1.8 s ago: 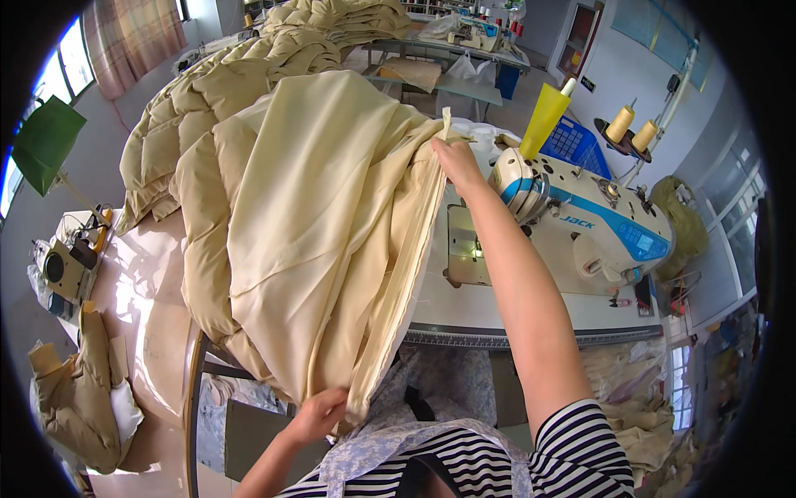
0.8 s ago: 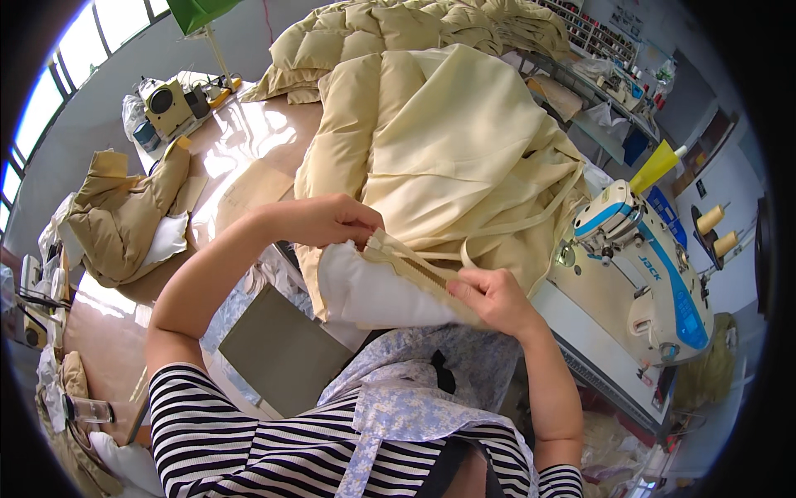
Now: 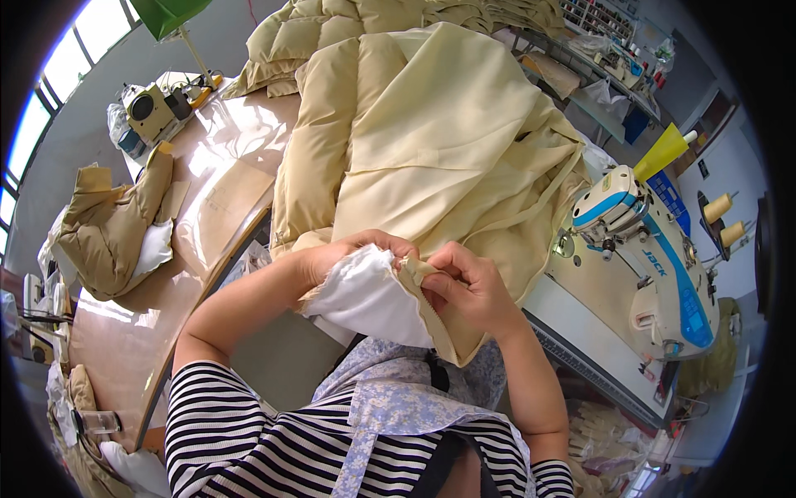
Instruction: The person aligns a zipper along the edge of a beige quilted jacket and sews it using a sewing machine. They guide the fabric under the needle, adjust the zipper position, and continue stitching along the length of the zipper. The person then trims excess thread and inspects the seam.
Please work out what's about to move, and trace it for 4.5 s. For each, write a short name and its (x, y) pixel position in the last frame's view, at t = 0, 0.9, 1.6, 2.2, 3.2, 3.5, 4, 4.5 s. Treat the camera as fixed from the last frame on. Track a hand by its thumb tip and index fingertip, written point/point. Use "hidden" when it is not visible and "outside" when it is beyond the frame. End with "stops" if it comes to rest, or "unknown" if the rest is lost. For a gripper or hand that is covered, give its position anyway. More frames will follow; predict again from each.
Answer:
beige quilted jacket: (417, 174) (425, 177) (426, 173) (426, 169) (325, 160) (319, 184) (307, 176) (251, 154)
cream zipper strip: (423, 271) (424, 272) (466, 242) (482, 312) (454, 297) (441, 331) (471, 292) (427, 258)
left hand: (400, 265)/(402, 283) (410, 268)/(413, 279) (401, 237)/(402, 257) (379, 267)/(366, 239) (218, 16)/outside (433, 138)/(422, 93) (312, 70)/(318, 79) (147, 17)/(138, 14)
right hand: (421, 281)/(425, 279) (431, 274)/(429, 276) (434, 310)/(445, 264) (483, 236)/(484, 223) (364, 294)/(350, 273) (388, 350)/(384, 343) (460, 244)/(454, 235) (344, 151)/(359, 155)

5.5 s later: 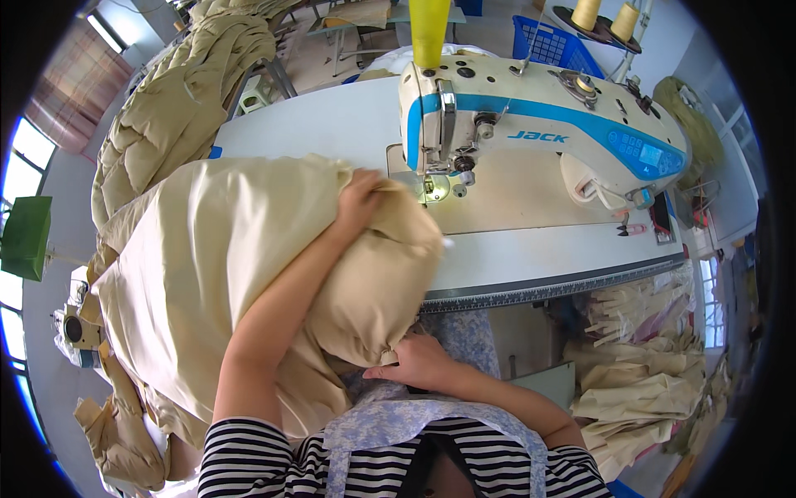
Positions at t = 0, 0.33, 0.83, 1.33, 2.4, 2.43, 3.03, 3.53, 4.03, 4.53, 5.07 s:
beige quilted jacket: (243, 274) (172, 277) (242, 251) (249, 246) (282, 274) (290, 279) (291, 323) (285, 307) stops
cream zipper strip: (417, 331) (350, 351) (433, 311) hidden (441, 354) (433, 354) (440, 392) (466, 321) (440, 306) (425, 311) (426, 310)
left hand: (377, 192)/(376, 173) (88, 141)/(100, 133) (371, 131)/(352, 123) (387, 161)/(379, 149) (388, 166)/(395, 150) (384, 178)/(394, 161) (360, 262)/(361, 221) (434, 319)/(446, 314) (420, 312)/(436, 275) (423, 295)/(417, 293) (430, 286)/(425, 290)
right hand: (367, 366)/(376, 346) (280, 409)/(269, 402) (422, 302)/(420, 280) (385, 334)/(366, 309) (413, 359)/(401, 339) (407, 357)/(396, 341) (442, 375)/(434, 367) (481, 286)/(466, 269) (439, 313)/(421, 321) (413, 317)/(425, 304) (408, 316)/(417, 300)

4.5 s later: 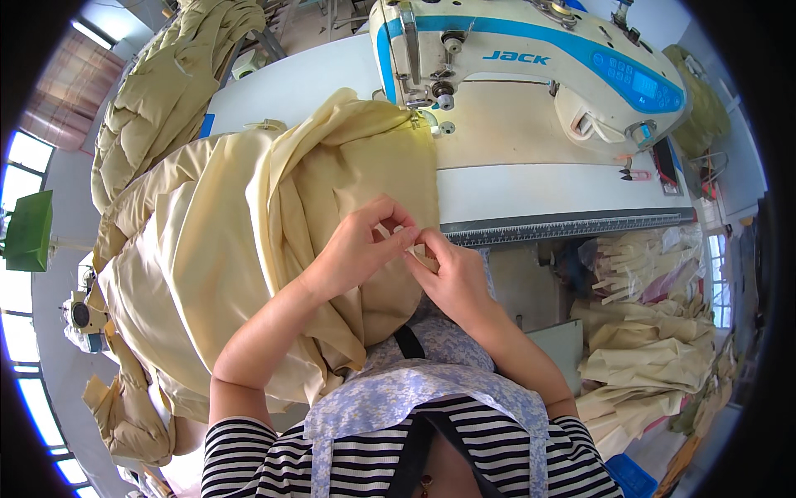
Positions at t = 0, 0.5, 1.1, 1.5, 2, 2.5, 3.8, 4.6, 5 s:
beige quilted jacket: (267, 243) (267, 243) (267, 243) (260, 229) (264, 231) (275, 227) (274, 231) (276, 228) (276, 220)
cream zipper strip: (414, 249) (414, 248) (390, 231) (413, 230) (415, 235) (414, 245) (418, 254) (421, 248) (434, 212)
left hand: (410, 231)/(405, 230) (417, 219)/(412, 225) (388, 135)/(386, 137) (426, 142)/(417, 141) (426, 150)/(419, 145) (432, 152)/(431, 145) (425, 213)/(426, 165) (426, 213)/(426, 163) (433, 219)/(426, 169)
right hand: (402, 256)/(414, 242) (398, 256)/(407, 239) (394, 325)/(388, 318) (409, 299)/(401, 293) (411, 300)/(413, 306) (409, 308)/(413, 315) (414, 311)/(417, 314) (416, 308)/(418, 315) (461, 203)/(469, 200)

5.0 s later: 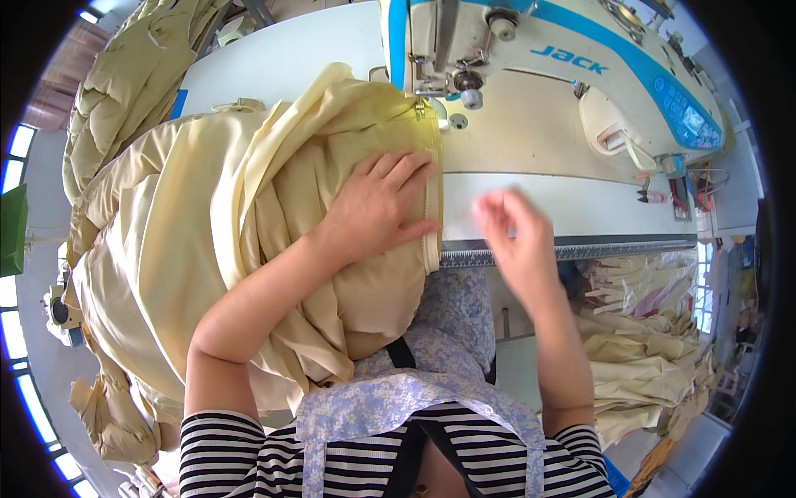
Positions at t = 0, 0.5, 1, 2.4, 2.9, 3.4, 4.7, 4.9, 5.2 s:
beige quilted jacket: (249, 230) (249, 225) (252, 210) (227, 232) (236, 255) (235, 251) (243, 239) (239, 238) (229, 242)
cream zipper strip: (432, 212) (440, 211) (435, 205) (433, 211) (438, 194) (439, 226) (427, 247) (427, 237) (427, 253)
left hand: (432, 227)/(429, 169) (434, 229)/(433, 166) (426, 201)/(421, 138) (410, 178)/(418, 137) (229, 399)/(254, 401) (104, 379)/(106, 366) (166, 387)/(200, 402) (160, 382)/(180, 372) (41, 241)/(48, 219)
right hand: (468, 214)/(476, 209) (437, 122)/(447, 124) (436, 115)/(443, 104) (458, 98)/(459, 91) (412, 301)/(408, 282) (399, 333)/(402, 335) (396, 354)/(396, 350) (397, 355)/(399, 352) (394, 349)/(401, 345)

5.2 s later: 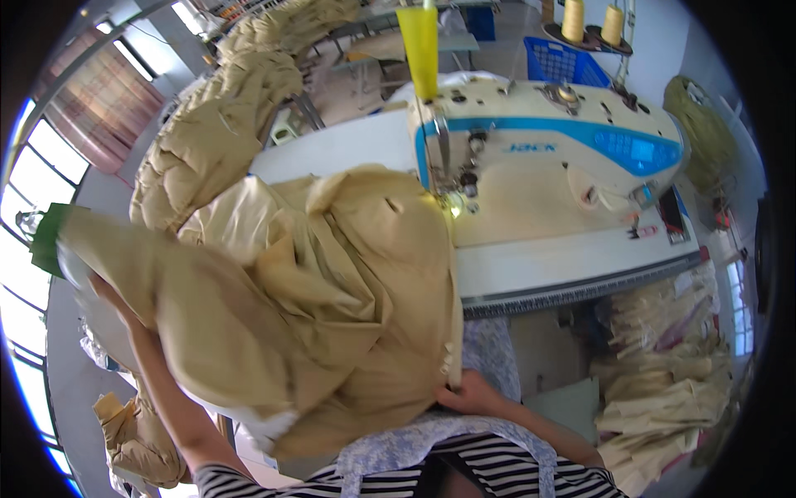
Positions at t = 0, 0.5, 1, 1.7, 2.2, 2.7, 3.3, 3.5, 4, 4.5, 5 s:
beige quilted jacket: (292, 305) (312, 247) (325, 254) (330, 241) (328, 241) (326, 241) (329, 238) (334, 235) (328, 237) (316, 227) (320, 240)
cream zipper strip: (455, 311) (449, 306) (446, 304) (432, 281) (447, 278) (449, 270) (447, 269) (449, 267) (450, 262) (434, 257) (466, 289)
left hand: (115, 260)/(123, 246) (439, 273)/(448, 240) (430, 275)/(452, 242) (428, 241)/(438, 231) (445, 258)/(447, 249) (443, 246)/(444, 235) (429, 274)/(439, 258) (435, 270)/(442, 256) (436, 260)/(442, 250) (435, 238)/(439, 228) (445, 283)/(454, 259)
right hand: (430, 393)/(436, 392) (430, 389)/(443, 390) (446, 383)/(449, 374) (448, 322)/(446, 315) (455, 327)/(461, 326) (458, 307)/(461, 301) (454, 328)/(449, 316) (452, 329)/(447, 316) (452, 318)/(451, 306) (429, 319)/(428, 304) (435, 368)/(444, 356)

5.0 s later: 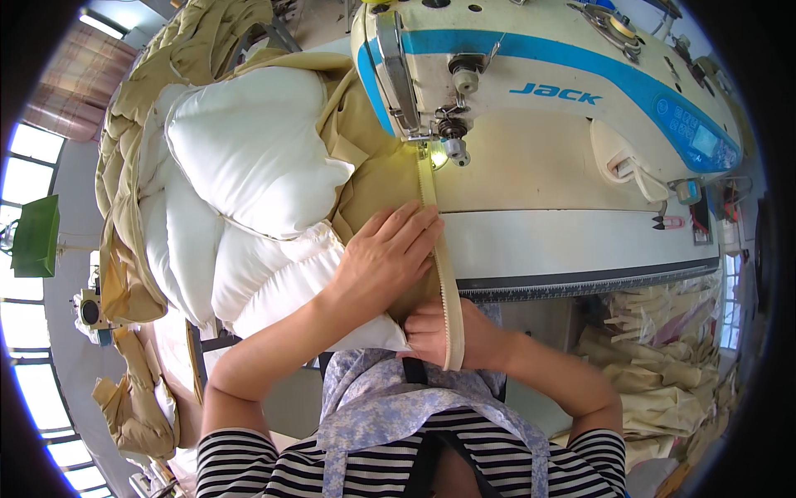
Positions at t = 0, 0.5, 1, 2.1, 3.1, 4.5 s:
beige quilted jacket: (261, 205) (274, 194) (270, 188) (254, 187) (250, 186) (248, 185)
cream zipper strip: (445, 268) (408, 252) (430, 246) (445, 221) (437, 189) (438, 192)
left hand: (421, 254)/(432, 226) (392, 214)/(407, 199) (414, 222)/(426, 210) (407, 198)/(405, 181) (420, 177)/(409, 173) (419, 196)/(412, 188)
right hand: (402, 358)/(414, 344) (429, 313)/(418, 306) (420, 323)/(417, 315) (435, 222)/(446, 177) (444, 223)/(442, 185) (444, 206)/(443, 186)

